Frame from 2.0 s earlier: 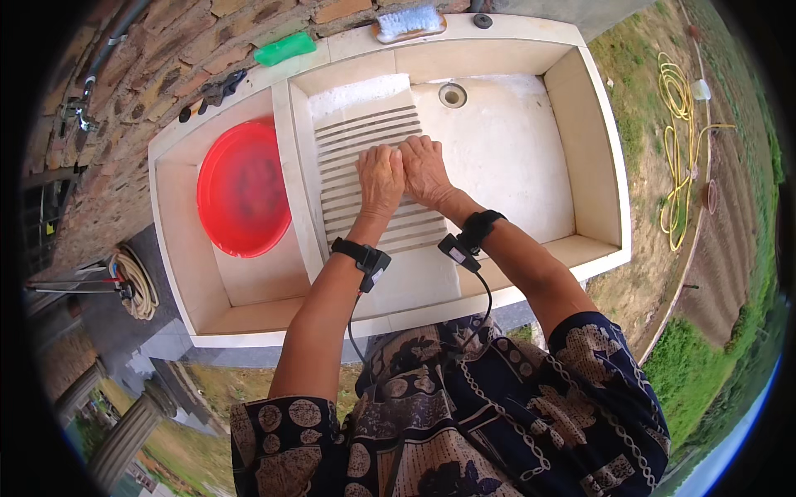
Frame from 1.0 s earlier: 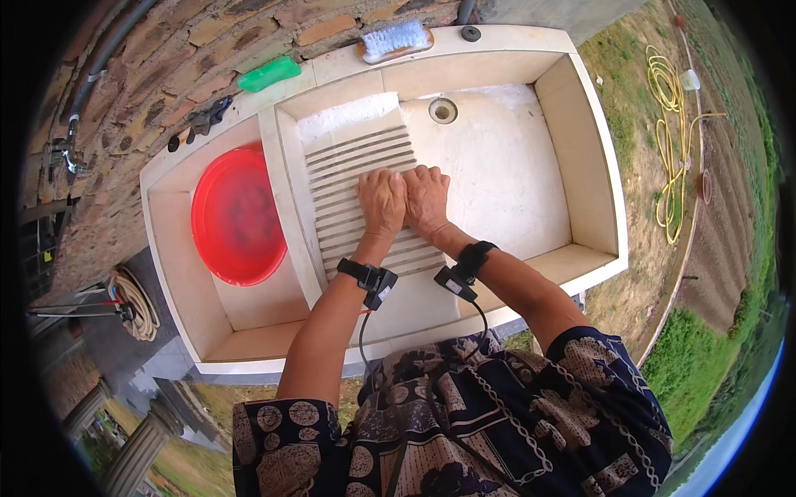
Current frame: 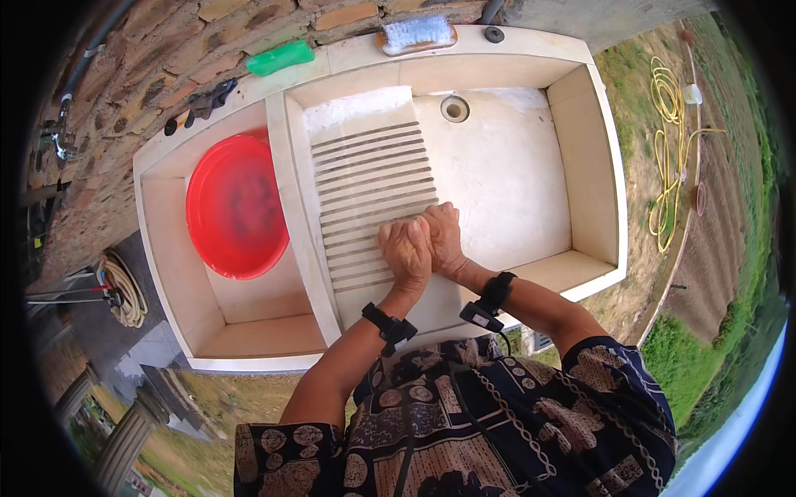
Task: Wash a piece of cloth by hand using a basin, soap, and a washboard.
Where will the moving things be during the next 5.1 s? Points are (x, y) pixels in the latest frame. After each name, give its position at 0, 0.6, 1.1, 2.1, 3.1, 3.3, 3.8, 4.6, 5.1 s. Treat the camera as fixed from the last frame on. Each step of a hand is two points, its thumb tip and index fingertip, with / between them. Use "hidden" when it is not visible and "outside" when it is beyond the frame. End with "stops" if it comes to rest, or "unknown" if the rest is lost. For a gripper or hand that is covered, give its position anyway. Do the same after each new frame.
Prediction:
light purple cloth: hidden hidden hidden hidden (415, 232) (426, 196) (399, 250) (184, 298) (187, 266)
left hand: (415, 217)/(419, 225) (407, 183)/(411, 195) (389, 171)/(391, 182) (404, 252)/(406, 255) (431, 232)/(428, 215) (434, 197)/(437, 200) (381, 230)/(366, 228) (143, 294)/(160, 296) (164, 262)/(163, 258)
right hand: (411, 221)/(419, 228) (405, 194)/(411, 196) (393, 189)/(398, 192) (405, 257)/(413, 260) (421, 220)/(429, 225) (428, 198)/(437, 203) (408, 257)/(408, 223) (181, 266)/(187, 262) (199, 270)/(196, 233)

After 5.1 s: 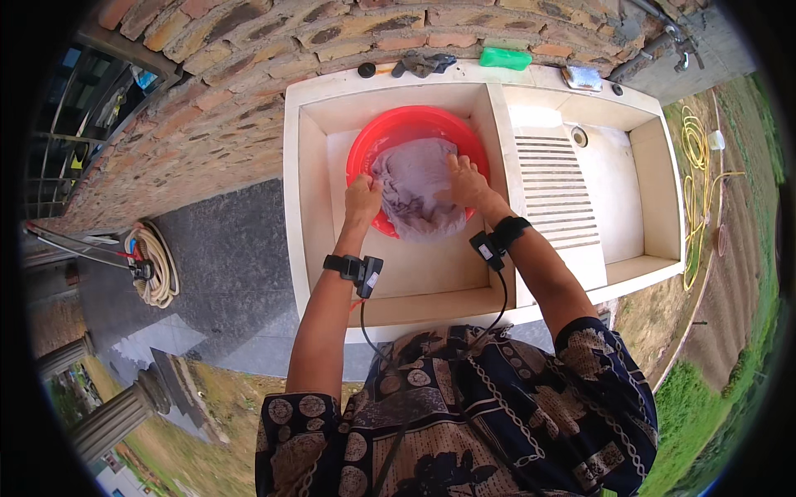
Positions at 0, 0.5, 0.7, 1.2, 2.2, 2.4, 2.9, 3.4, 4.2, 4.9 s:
light purple cloth: (417, 186) (405, 171) (404, 166) (403, 151) (399, 167) (399, 171) (391, 148) (400, 160) (410, 172) (559, 179)
left hand: (379, 175)/(365, 175) (385, 165)/(368, 156) (394, 160)/(380, 150) (408, 102)/(422, 112) (405, 162)/(393, 171) (396, 139)/(382, 147) (400, 120)/(404, 121) (393, 136)/(378, 138) (409, 170)/(409, 172) (624, 230)/(619, 215)
right hand: (439, 193)/(450, 154) (423, 130)/(427, 113) (418, 159)/(418, 132) (399, 141)/(399, 133) (429, 171)/(421, 154) (425, 146)/(427, 140) (395, 123)/(397, 123) (435, 114)/(442, 111) (448, 151)/(447, 132) (616, 147)/(614, 130)

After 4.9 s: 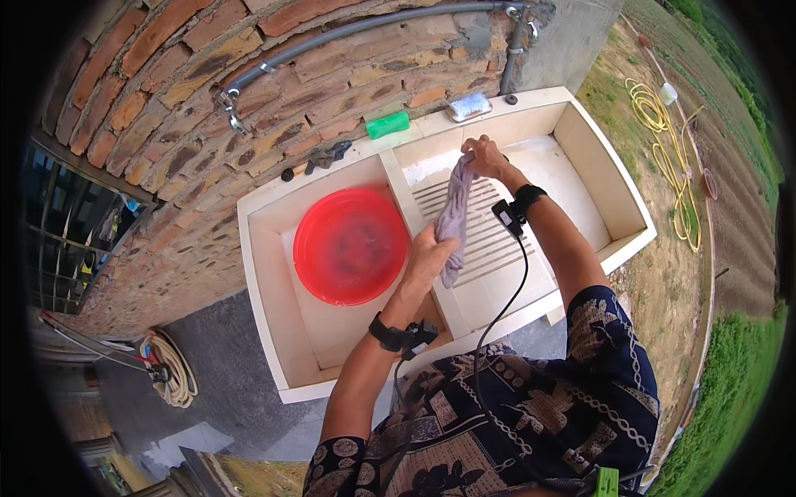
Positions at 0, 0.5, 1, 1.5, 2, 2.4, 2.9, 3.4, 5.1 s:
light purple cloth: (454, 217) (463, 241) stops
wooden scrub brush with blue-white bristles: (469, 108) (467, 112) (401, 186) (312, 327) (317, 341) (319, 331) (316, 336) (316, 338) (313, 331)
left hand: (455, 241)/(456, 229) (474, 230)/(462, 226) (329, 267)/(327, 265) (279, 326)/(270, 320) (296, 335)/(284, 325) (291, 329)/(280, 319) (283, 332)/(277, 331) (283, 333)/(280, 330) (293, 328)/(280, 319)
right hand: (471, 164)/(465, 150) (488, 116)/(481, 88) (379, 222)/(387, 200) (294, 317)/(303, 303) (280, 299)/(284, 307) (344, 242)/(349, 243) (321, 256)/(332, 256) (301, 285)/(308, 289) (279, 298)/(284, 307)

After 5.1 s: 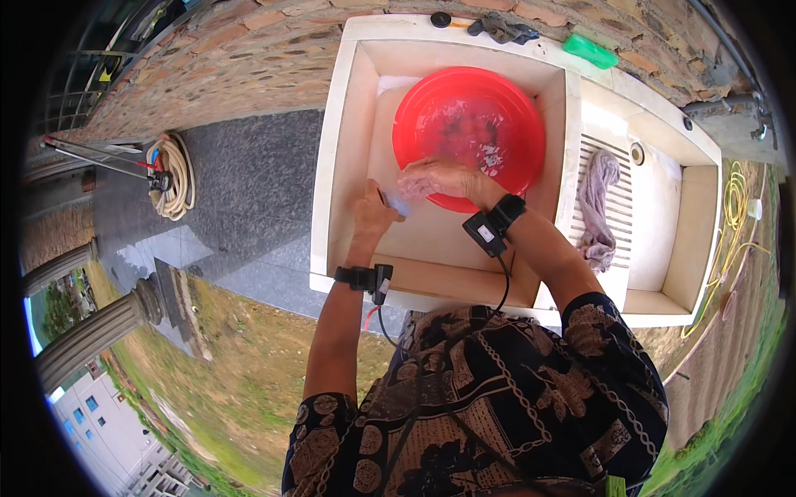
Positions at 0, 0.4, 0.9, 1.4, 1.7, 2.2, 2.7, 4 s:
light purple cloth: (596, 210) (596, 210) (596, 210) (596, 210) (618, 215) (645, 197) (630, 212) (626, 235)
wooden scrub brush with blue-white bristles: (391, 204) (386, 201) (398, 205) (572, 179) (646, 188) (702, 154) (670, 195) (635, 179)
left hand: (394, 207)/(380, 187) (389, 205)/(371, 186) (391, 187)/(388, 193) (548, 188)/(542, 203) (642, 278)/(639, 258) (659, 263)/(652, 253) (644, 289)/(650, 270) (635, 306)/(632, 301)
right hand: (407, 168)/(404, 180) (467, 150)/(469, 156) (403, 213)/(393, 174) (565, 199)/(594, 166) (642, 184)/(651, 176) (705, 156)/(700, 138) (666, 195)/(671, 170) (625, 189)/(635, 170)

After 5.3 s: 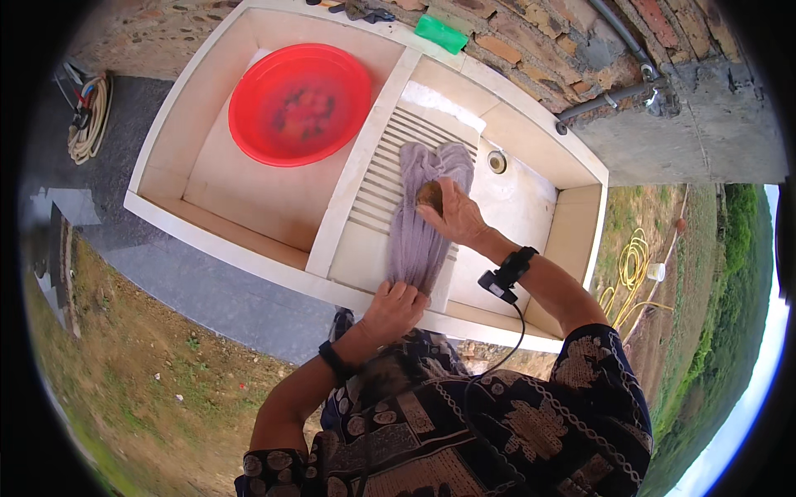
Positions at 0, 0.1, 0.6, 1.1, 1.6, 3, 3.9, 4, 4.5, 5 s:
light purple cloth: (423, 224) (424, 196) (440, 203) (458, 198) (446, 223) (423, 241) (415, 223) (421, 227) (434, 253) (451, 221)
wooden scrub brush with blue-white bristles: (433, 199) (419, 245) (427, 248) (442, 225) (441, 186) (425, 153) (409, 171) (424, 141) (457, 169) (516, 136)
left hand: (420, 306)/(416, 301) (417, 296)/(412, 292) (428, 307)/(423, 304) (438, 310)/(433, 312) (437, 309)/(431, 310) (421, 336)/(414, 335) (419, 310)/(413, 306) (422, 317)/(417, 315) (433, 331)/(430, 331) (433, 340)/(434, 328)
right hand: (423, 208)/(442, 181) (413, 249)/(424, 210) (426, 249)/(437, 211) (439, 231)/(447, 197) (434, 204)/(443, 173) (402, 165)/(422, 142) (395, 187)/(412, 162) (402, 148)/(424, 130) (440, 155)/(458, 142) (522, 104)/(518, 106)

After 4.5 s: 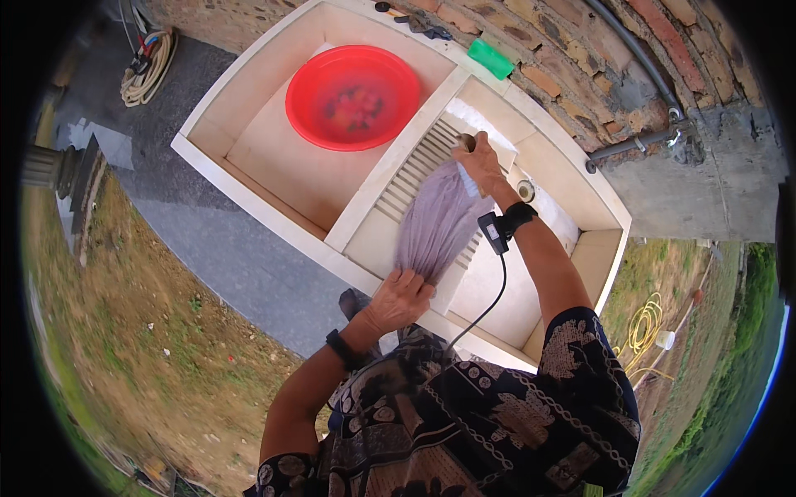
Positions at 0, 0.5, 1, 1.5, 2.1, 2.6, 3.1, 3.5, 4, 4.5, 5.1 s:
light purple cloth: (437, 221) (453, 190) (446, 195) (424, 170) (419, 173) (423, 165) (413, 198) (427, 191) (431, 191) (455, 204) (521, 199)
wooden scrub brush with blue-white bristles: (469, 162) (523, 138) (414, 237) (413, 188) (398, 225) (407, 197) (410, 180) (440, 122) (458, 139) (491, 189) (604, 99)
left hand: (423, 295)/(421, 292) (422, 301)/(424, 287) (417, 292)/(414, 275) (402, 277)/(396, 270) (398, 274)/(391, 267) (402, 273)/(397, 266) (405, 279)/(400, 272) (406, 278)/(402, 270) (410, 278)/(403, 272) (430, 259)/(422, 242) (490, 265)/(483, 249)
right hand: (455, 146)/(473, 140) (528, 110)/(528, 114) (410, 238)/(425, 203) (405, 196)/(419, 171) (392, 221)/(401, 186) (404, 190)/(416, 162) (407, 186)/(421, 161) (418, 148)/(435, 134) (438, 132)/(459, 126) (485, 153)/(492, 151) (630, 78)/(612, 73)

